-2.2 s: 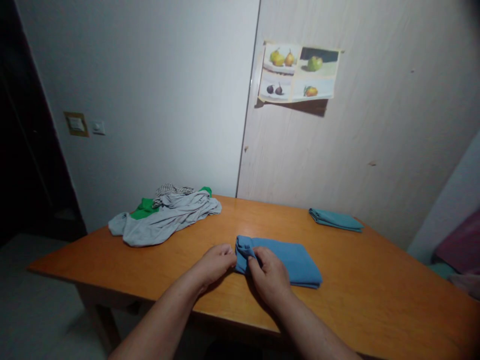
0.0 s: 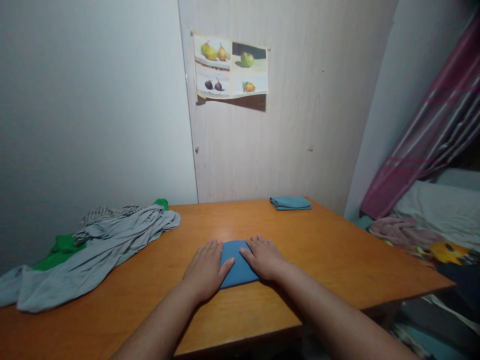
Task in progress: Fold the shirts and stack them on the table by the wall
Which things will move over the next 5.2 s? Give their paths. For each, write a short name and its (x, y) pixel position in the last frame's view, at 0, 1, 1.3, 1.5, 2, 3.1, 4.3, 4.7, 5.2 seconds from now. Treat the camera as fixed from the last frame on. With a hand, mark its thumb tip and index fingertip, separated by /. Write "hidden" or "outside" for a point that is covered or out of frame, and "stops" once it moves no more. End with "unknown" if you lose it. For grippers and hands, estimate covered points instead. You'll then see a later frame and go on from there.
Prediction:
folded blue shirt: (239, 263) (241, 262) (238, 264) (236, 265) (236, 261) (233, 262) (261, 225) (286, 198) (290, 192)
left hand: (233, 262)/(223, 246) (248, 257)/(242, 241) (247, 264)/(240, 244) (247, 263)/(239, 244) (239, 264)/(229, 244) (210, 262)/(197, 274) (240, 220)/(236, 212) (270, 198)/(268, 192) (278, 193)/(275, 186)
right hand: (241, 250)/(245, 243) (246, 240)/(246, 237) (244, 249)/(245, 243) (244, 249)/(245, 243) (244, 248)/(246, 241) (259, 256)/(273, 261) (284, 221)/(286, 217) (305, 196)/(306, 194) (307, 191)/(311, 189)

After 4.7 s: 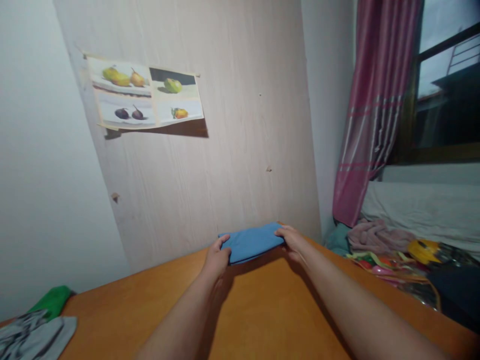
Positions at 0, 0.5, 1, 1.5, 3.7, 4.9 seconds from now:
folded blue shirt: (252, 242) (259, 226) (261, 231) (261, 231) (264, 230) (260, 233)
left hand: (231, 248)/(229, 236) (244, 233)/(240, 222) (243, 232)/(241, 228) (244, 238)/(239, 231) (253, 238)/(249, 233) (234, 240)/(227, 239)
right hand: (275, 233)/(276, 230) (278, 220)/(281, 216) (279, 227)/(280, 222) (281, 226)/(281, 222) unknown

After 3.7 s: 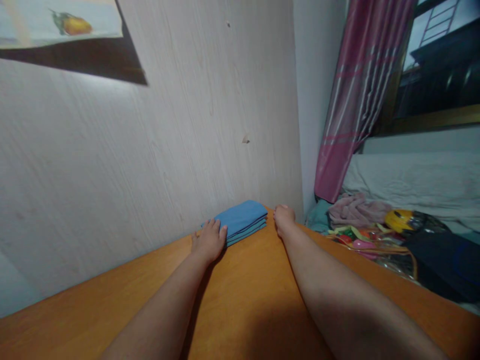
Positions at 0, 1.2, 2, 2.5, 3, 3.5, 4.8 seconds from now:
left hand: (226, 228)/(223, 222) (200, 233)/(194, 232) (218, 257)/(219, 253) (221, 257)/(218, 247) (219, 257)/(217, 243) (216, 258)/(212, 239) (221, 259)/(214, 237)

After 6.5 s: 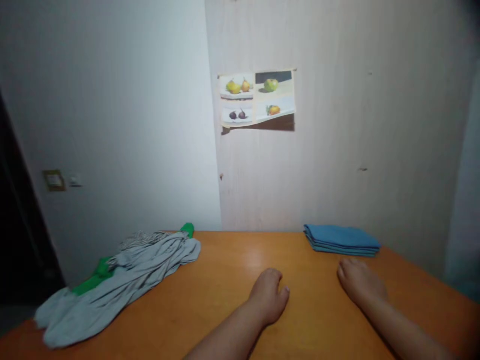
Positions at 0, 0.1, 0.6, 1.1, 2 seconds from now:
light grey shirt: (124, 283) (124, 283) (124, 283) (117, 291) (179, 313)
left hand: (287, 289)/(284, 283) (274, 290)/(270, 284) (187, 267)/(188, 258) (152, 275)/(156, 274) (209, 279)/(215, 285)
right hand: (342, 266)/(344, 273) (343, 274)/(346, 282) (305, 295)/(306, 303) (280, 296)/(283, 309) (278, 298)/(283, 310)

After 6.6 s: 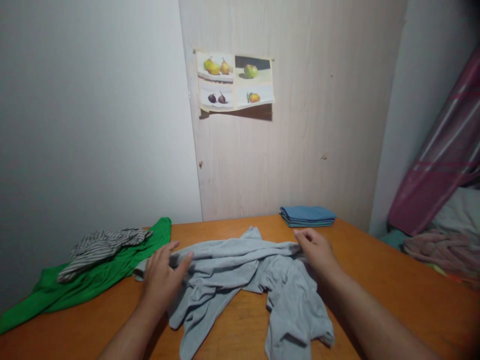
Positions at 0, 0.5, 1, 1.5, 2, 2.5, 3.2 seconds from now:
light grey shirt: (237, 266) (232, 258) (238, 269) (238, 276) (223, 280) (219, 278) (211, 287)
left hand: (189, 256)/(180, 246) (175, 255)/(179, 255) (158, 251)/(158, 248) (256, 333)/(262, 292) (192, 249)/(190, 249) (233, 313)/(237, 278) (182, 248)/(182, 250)
right hand: (294, 232)/(297, 241) (286, 248)/(286, 255) (293, 241)/(293, 250) (286, 264)/(295, 269) (290, 244)/(289, 248) (280, 278)/(281, 275) (293, 234)/(293, 232)

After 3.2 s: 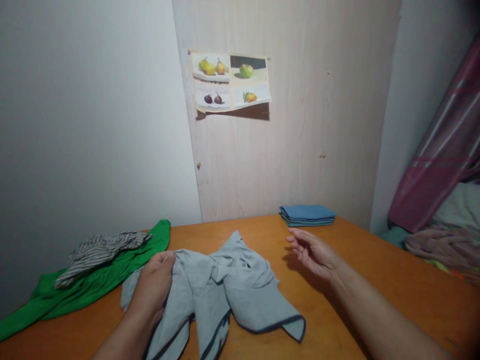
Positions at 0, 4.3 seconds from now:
light grey shirt: (210, 290) (229, 315)
left hand: (179, 252)/(179, 253) (154, 271)/(150, 275)
right hand: (292, 234)/(291, 232) (307, 247)/(320, 258)

